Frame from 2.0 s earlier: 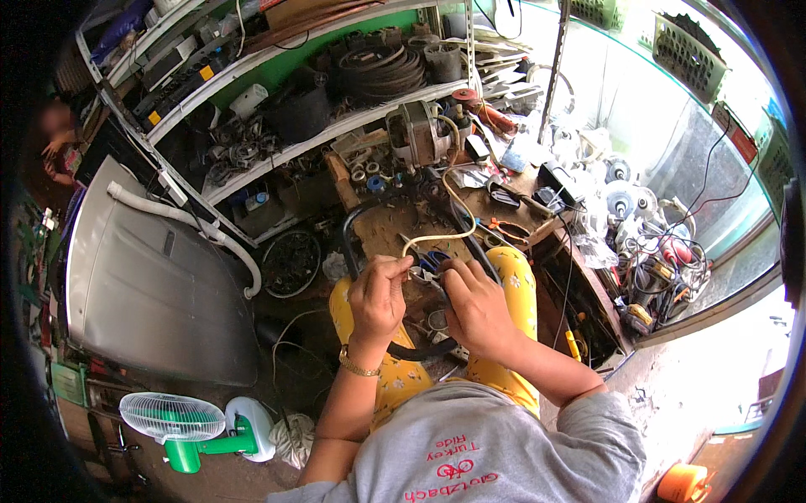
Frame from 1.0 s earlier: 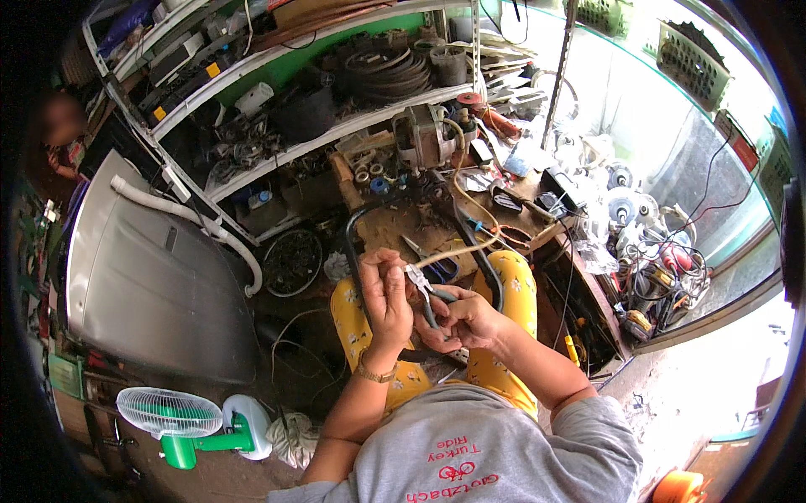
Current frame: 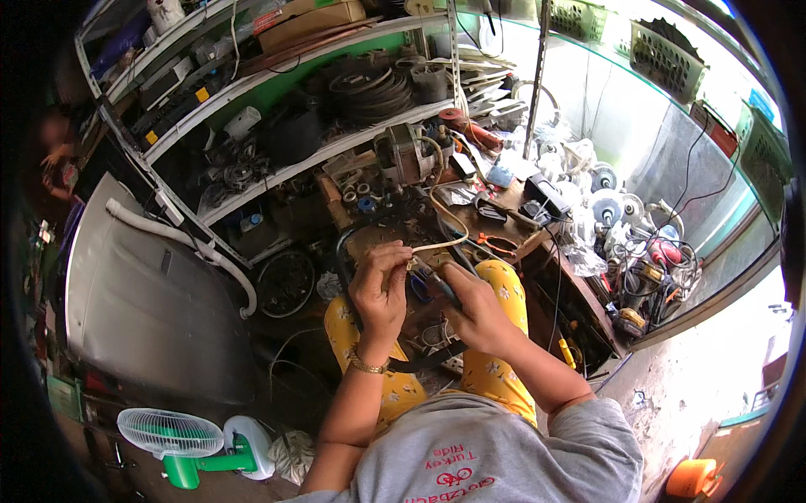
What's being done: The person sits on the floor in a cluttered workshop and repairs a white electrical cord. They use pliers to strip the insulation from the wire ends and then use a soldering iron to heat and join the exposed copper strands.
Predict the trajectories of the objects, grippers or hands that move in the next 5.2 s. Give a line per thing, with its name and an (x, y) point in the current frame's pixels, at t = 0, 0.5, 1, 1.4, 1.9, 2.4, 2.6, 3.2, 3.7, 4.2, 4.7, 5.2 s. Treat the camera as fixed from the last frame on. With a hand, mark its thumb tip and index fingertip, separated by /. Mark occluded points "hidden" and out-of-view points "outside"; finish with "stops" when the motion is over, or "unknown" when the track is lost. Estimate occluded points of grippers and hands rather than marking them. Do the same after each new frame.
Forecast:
white electrical cord: (461, 226) (460, 223) (481, 221) (479, 210) (490, 229) (468, 222) (473, 227) (443, 223) (440, 220) (441, 214) (438, 217) (467, 228)
dark teal-handled cutting pliers: (438, 283) (433, 277) (419, 293) (409, 278) (408, 275) (403, 276) (403, 275) (413, 326) (453, 263) (477, 248) (470, 245) (465, 268)
left hand: (407, 259)/(407, 254) (412, 267)/(402, 252) (381, 267)/(385, 269) (381, 255)/(392, 247) (371, 255)/(384, 250) (378, 248)/(389, 239) (373, 241)/(388, 238) (353, 228)/(366, 227) (406, 254)/(406, 240) (426, 257)/(432, 245) (434, 254)/(432, 246) (406, 245)/(408, 242)
right hand: (448, 306)/(445, 288) (445, 297)/(440, 278) (420, 312)/(404, 301) (416, 297)/(422, 280) (421, 296)/(403, 270) (410, 293)/(395, 271) (411, 291)/(401, 265) (422, 336)/(417, 316) (428, 268)/(437, 247) (438, 262)/(448, 246) (443, 249)/(442, 255) (449, 287)/(442, 258)

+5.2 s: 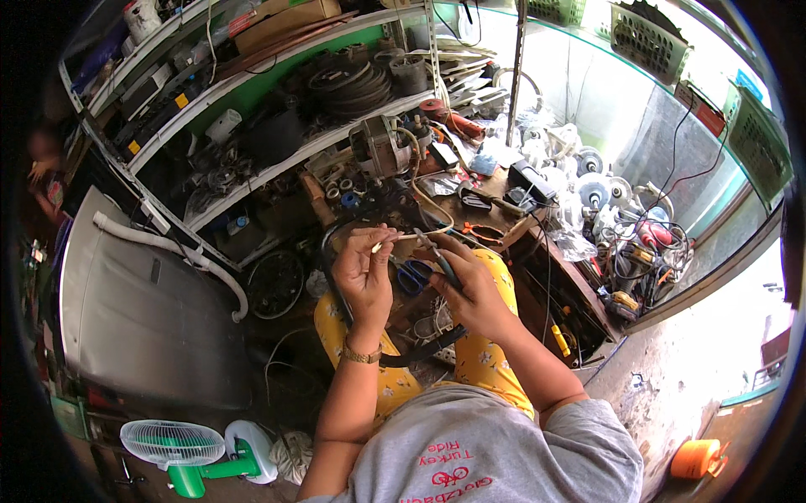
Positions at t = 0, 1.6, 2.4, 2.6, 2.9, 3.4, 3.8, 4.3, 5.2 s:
white electrical cord: (447, 219) (444, 221) (428, 225) (432, 225) (428, 219) (427, 221) (431, 217) (437, 236) (421, 223)
dark teal-handled cutting pliers: (441, 260) (409, 271) stops
orange and black long-nose pliers: (480, 231) (480, 231) (493, 211) (493, 225) (456, 243) (447, 252) (438, 250) (418, 317) (447, 280)
left hand: (386, 239)/(387, 236) (325, 224)/(337, 213) (361, 216)/(368, 217) (375, 216)/(385, 218) (386, 218)/(392, 223) (386, 221)/(392, 225) (378, 215)/(393, 219) (267, 206)/(274, 212) (352, 244)/(366, 237)
right hand: (432, 279)/(424, 251) (406, 276)/(410, 254) (503, 231)/(502, 222) (499, 254)/(486, 241) (484, 273)/(459, 256) (475, 280)/(457, 271) (458, 281)/(448, 268) (430, 344)/(420, 325) (453, 315)/(444, 286)

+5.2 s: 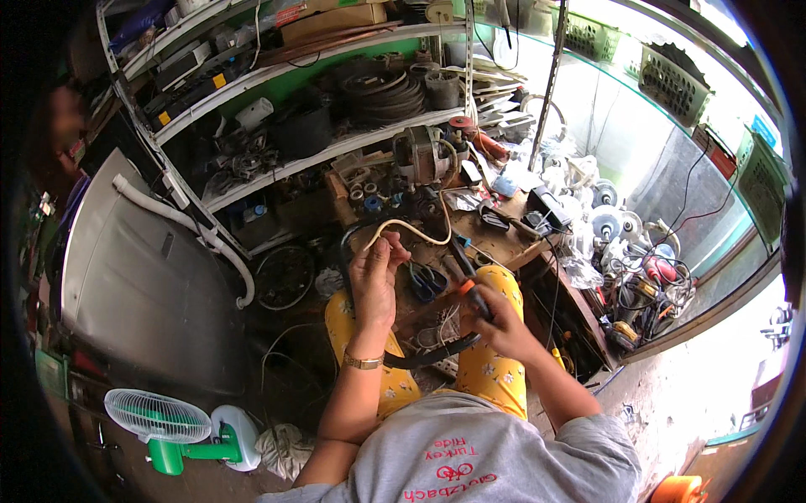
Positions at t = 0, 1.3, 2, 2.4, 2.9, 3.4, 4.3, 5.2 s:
orange and black long-nose pliers: (467, 287) (422, 271) (417, 268) (414, 274) (434, 272) (435, 274) (427, 284) (408, 287)
left hand: (382, 242)/(395, 237) (366, 261)/(364, 258) (378, 269)/(360, 262) (384, 275)/(379, 248) (381, 258)/(393, 252) (388, 248)/(392, 245) (383, 252)/(391, 249) (418, 281)/(420, 275)
right hand: (468, 322)/(462, 293) (448, 295)/(437, 271) (448, 292)/(431, 268) (443, 298)/(427, 273) (458, 298)/(451, 287) (454, 308)/(437, 293) (448, 314)/(441, 298) (410, 325)/(420, 282)

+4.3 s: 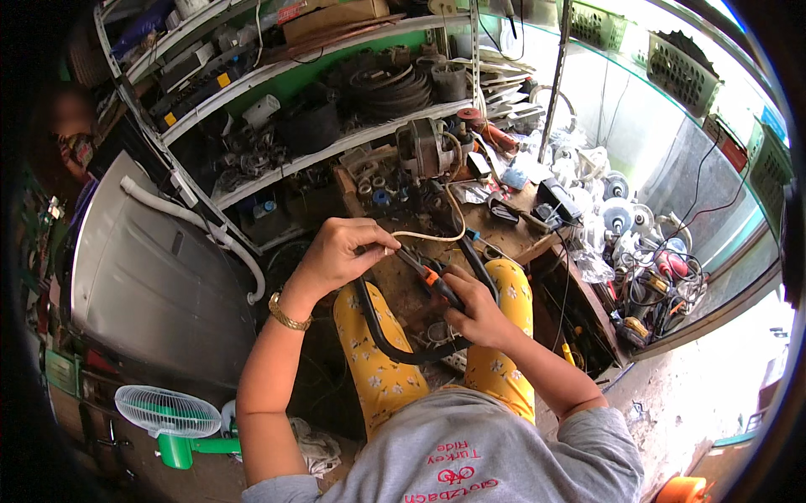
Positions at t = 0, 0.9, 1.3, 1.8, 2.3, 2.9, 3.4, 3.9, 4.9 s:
white electrical cord: (462, 226) (460, 229) (455, 230) (452, 228) (453, 239) (433, 227) (457, 222) (453, 229) (449, 229)
dark teal-handled cutting pliers: hidden (433, 265) (433, 265) (418, 253) (451, 213) (435, 224) (456, 259) (523, 233) (454, 265)
orange and black long-nose pliers: (432, 279) (413, 283) (379, 289) (390, 278) (411, 280) (421, 276) (422, 279) (426, 274) (427, 283)
left hand: (387, 248)/(395, 245) (423, 277)/(426, 270) (389, 276)/(393, 286) (401, 274)/(404, 283) (425, 274)/(425, 290) (435, 272)/(431, 285) (440, 271)/(436, 286) (452, 268)/(443, 276) (445, 281)/(445, 267)
right hand: (454, 309)/(447, 294) (416, 321)/(427, 277) (437, 272)/(438, 265) (411, 268)/(418, 257) (471, 239)/(463, 219) (460, 250)/(447, 225) (452, 266)/(466, 250) (510, 238)/(512, 230) (439, 276)/(449, 260)

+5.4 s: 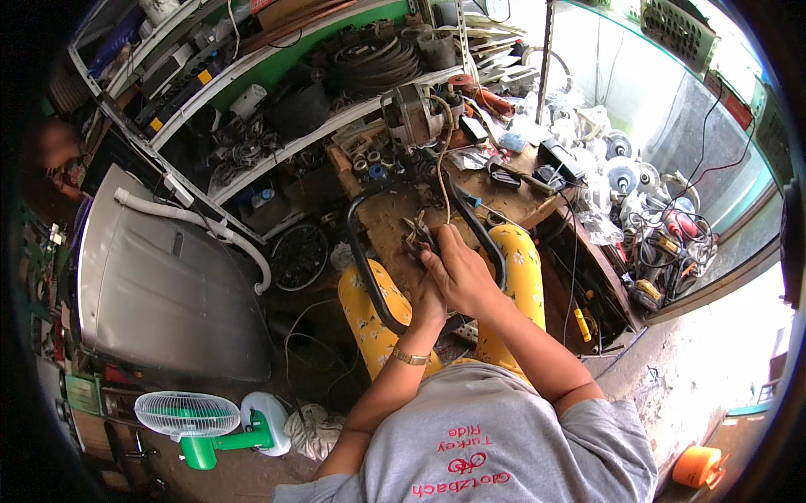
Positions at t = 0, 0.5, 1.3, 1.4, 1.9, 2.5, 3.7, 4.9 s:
dark teal-handled cutting pliers: (428, 239) (426, 238) (424, 246) (421, 246) (428, 238) (475, 210) (494, 176) (479, 246)
orange and black long-nose pliers: (417, 250) (415, 250) (410, 254) (408, 256) (413, 250) (413, 249) (467, 295) (442, 270)
left hand: (424, 251)/(427, 237) (437, 245)/(426, 231) (420, 250)/(419, 235) (418, 250)/(421, 244) (425, 243)/(428, 240) (442, 235)/(430, 231) (481, 285)/(474, 286) (446, 243)/(452, 247)
right hand: (426, 256)/(440, 239) (423, 254)/(437, 241) (423, 261)/(432, 248) (424, 259)/(433, 250) (431, 241)/(441, 240) (479, 220)/(482, 224) (485, 185)/(492, 189) (473, 257)/(471, 230)

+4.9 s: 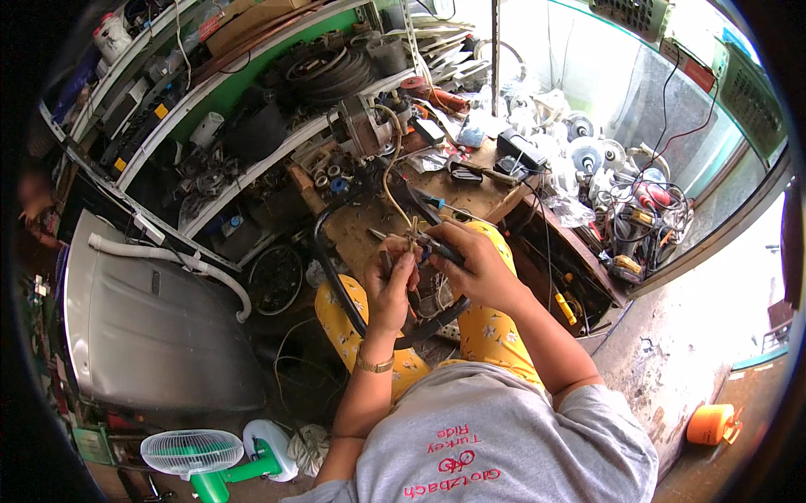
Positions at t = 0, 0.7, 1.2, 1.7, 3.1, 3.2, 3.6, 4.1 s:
white electrical cord: (390, 197) (391, 190) (389, 203) (373, 207) (367, 206) (367, 207) (376, 225) (379, 240)
dark teal-handled cutting pliers: (441, 249) (475, 214) (447, 243) (433, 222) (409, 210) (409, 210) (430, 209) (480, 197)
orange and black long-nose pliers: (405, 279) (373, 261) (371, 241) stops
left hand: (407, 250)/(414, 254) (377, 241)/(354, 230) (415, 237)/(413, 224) (408, 233)/(411, 229) (398, 244)/(399, 240) (398, 244)/(399, 239) (365, 239)/(369, 226) (311, 272)/(316, 264)
right hand: (437, 261)/(431, 234) (470, 218)/(462, 217) (437, 261)/(430, 241) (416, 239)/(429, 210) (403, 216)/(395, 223) (403, 216)/(394, 221) (422, 222)/(413, 203) (482, 206)/(479, 200)

